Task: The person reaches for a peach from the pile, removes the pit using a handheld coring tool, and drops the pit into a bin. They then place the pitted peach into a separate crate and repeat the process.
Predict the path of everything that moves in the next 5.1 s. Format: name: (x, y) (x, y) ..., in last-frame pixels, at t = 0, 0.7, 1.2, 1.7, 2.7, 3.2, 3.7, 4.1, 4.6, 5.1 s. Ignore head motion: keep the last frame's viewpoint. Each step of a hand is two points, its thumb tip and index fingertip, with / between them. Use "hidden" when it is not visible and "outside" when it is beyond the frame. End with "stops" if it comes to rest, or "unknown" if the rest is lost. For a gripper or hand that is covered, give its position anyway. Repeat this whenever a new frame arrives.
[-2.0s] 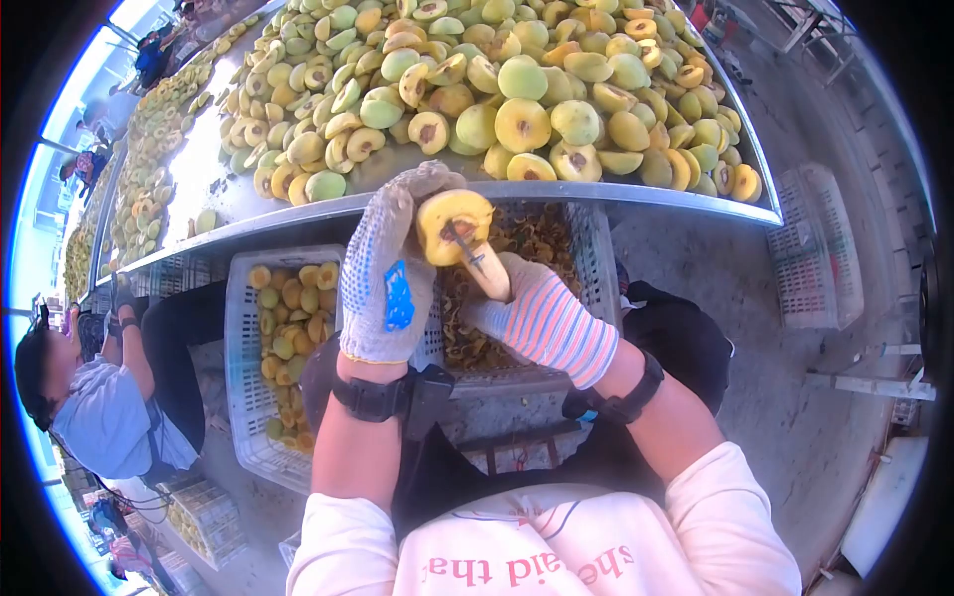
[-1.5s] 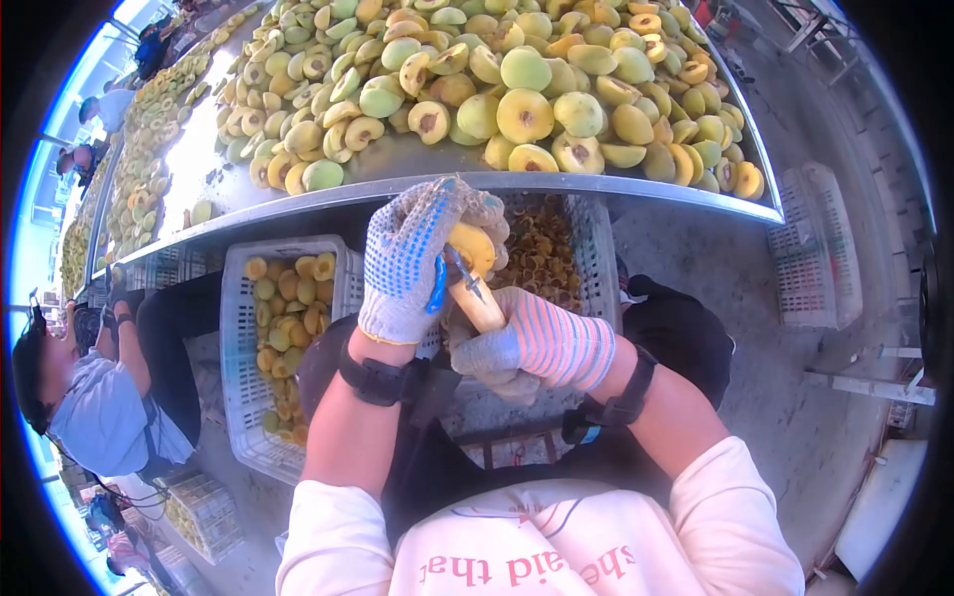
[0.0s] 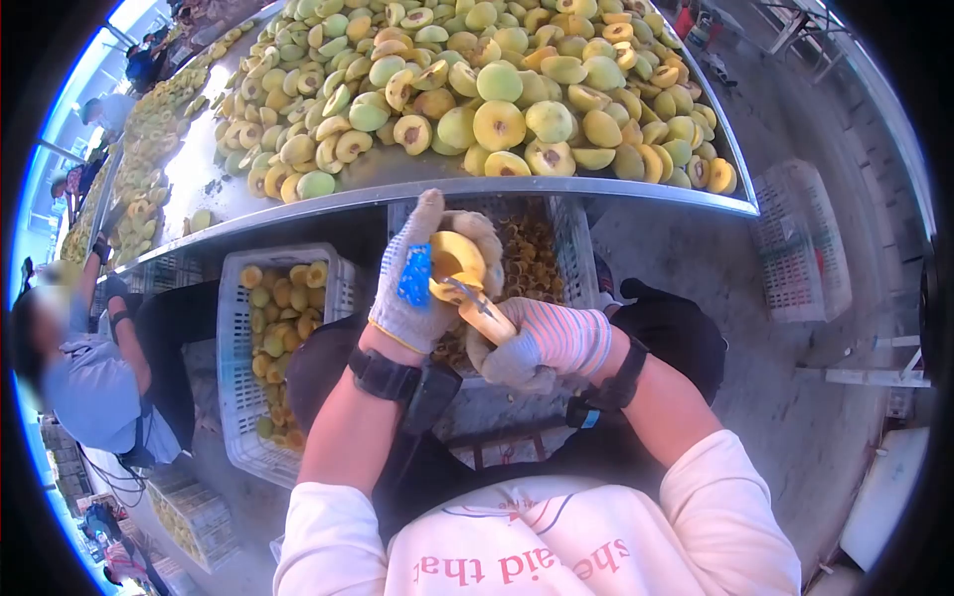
wooden-handled coring tool: (481, 313) (527, 284) (504, 249) (458, 246) (462, 253) (466, 269) (495, 278) (555, 240) (567, 223) (557, 219)
pale yellow peach half: (411, 134) (411, 134) (417, 161) (418, 215) (450, 209) (461, 220) (417, 220) hidden hidden hidden
yellow-green peach half: (507, 165) (507, 165) (507, 165) (507, 165) (507, 165) (507, 165) (507, 165) (507, 165) (516, 165) (490, 181)
left hand: (426, 190)/(472, 226) (406, 129)/(383, 114) (402, 145)/(415, 127) (386, 177)/(422, 166) (417, 168)/(448, 169) (441, 173)/(465, 183) (366, 169)/(431, 172) (446, 166)/(421, 145) (509, 160)/(499, 151) (515, 158)/(481, 149)
right hand: (492, 372)/(494, 362) (537, 305)/(548, 287) (495, 285)/(517, 257) (440, 287)/(464, 260) (443, 303)/(452, 303) (439, 315)/(456, 319) (487, 327)/(497, 321) (537, 280)/(552, 260) (544, 251)/(557, 239) (529, 245)/(547, 232)

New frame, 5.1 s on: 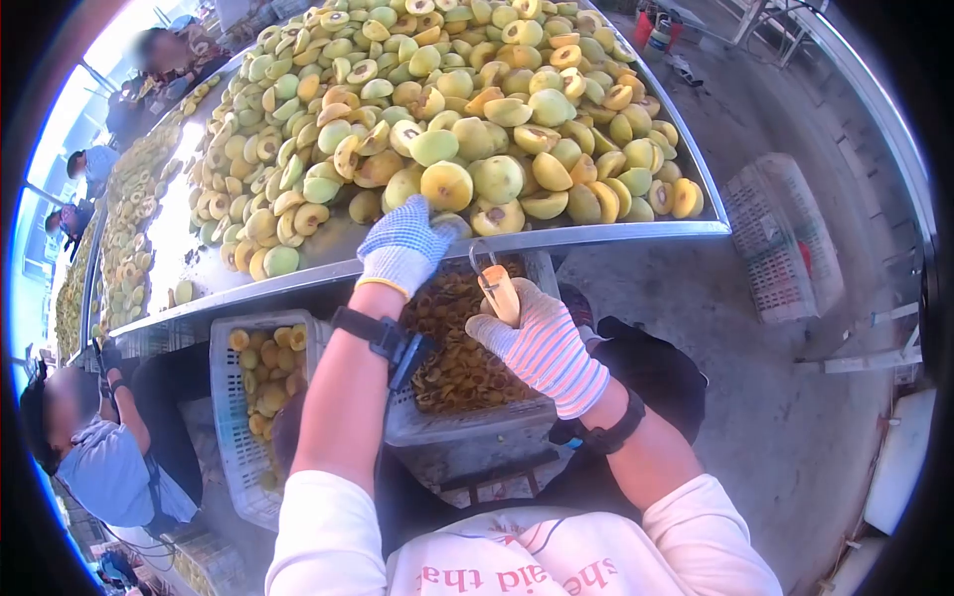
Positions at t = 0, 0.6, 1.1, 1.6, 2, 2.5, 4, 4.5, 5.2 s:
wooden-handled coring tool: (498, 291) (438, 320) (404, 331) (399, 356) (431, 360) (478, 369) (419, 283) (425, 266) (433, 274)
yellow-green peach half: (432, 254) (379, 303) (361, 315) (381, 316) (389, 312) hidden hidden hidden hidden
large golden peach half: (446, 186) (446, 186) (446, 186) (446, 186) (446, 186) (446, 186) (400, 313) (407, 289) (415, 304)
left hand: (459, 222)/(427, 215) (349, 267)/(376, 246) (328, 282)/(350, 265) (336, 274)/(375, 267) (319, 262)/(386, 255) (318, 265)/(299, 247) (374, 290)/(383, 263) (376, 289)/(375, 265) (382, 284)/(398, 262)
right hand: (469, 324)/(491, 303) (418, 361)/(442, 337) (396, 367)/(418, 341) (389, 403)/(401, 394) (434, 417)/(436, 409) (494, 395)/(502, 369) (410, 310)/(418, 285) (406, 305)/(412, 285) (427, 303)/(437, 280)

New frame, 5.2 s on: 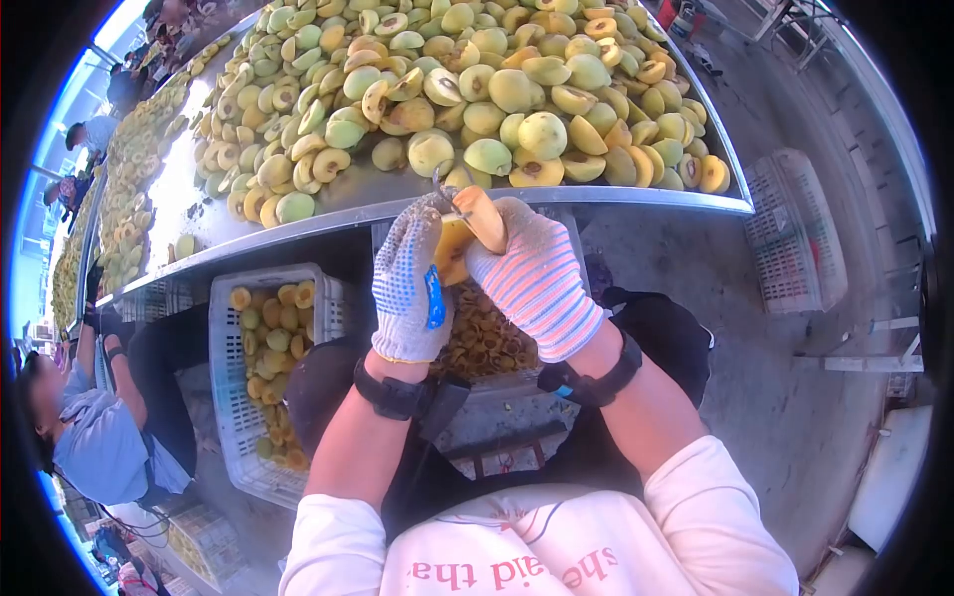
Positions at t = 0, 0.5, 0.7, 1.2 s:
wooden-handled coring tool: (477, 215) (459, 230) (463, 252) (470, 241)
large golden peach half: (452, 249) (441, 248) (431, 247) (453, 261)
left hand: (421, 222)/(438, 201) (415, 225)/(426, 203) (400, 225)/(430, 202) (430, 223)/(451, 201)
right hand: (470, 245)/(480, 223) (449, 253)/(469, 241) (438, 288)/(452, 263) (467, 265)/(478, 246)

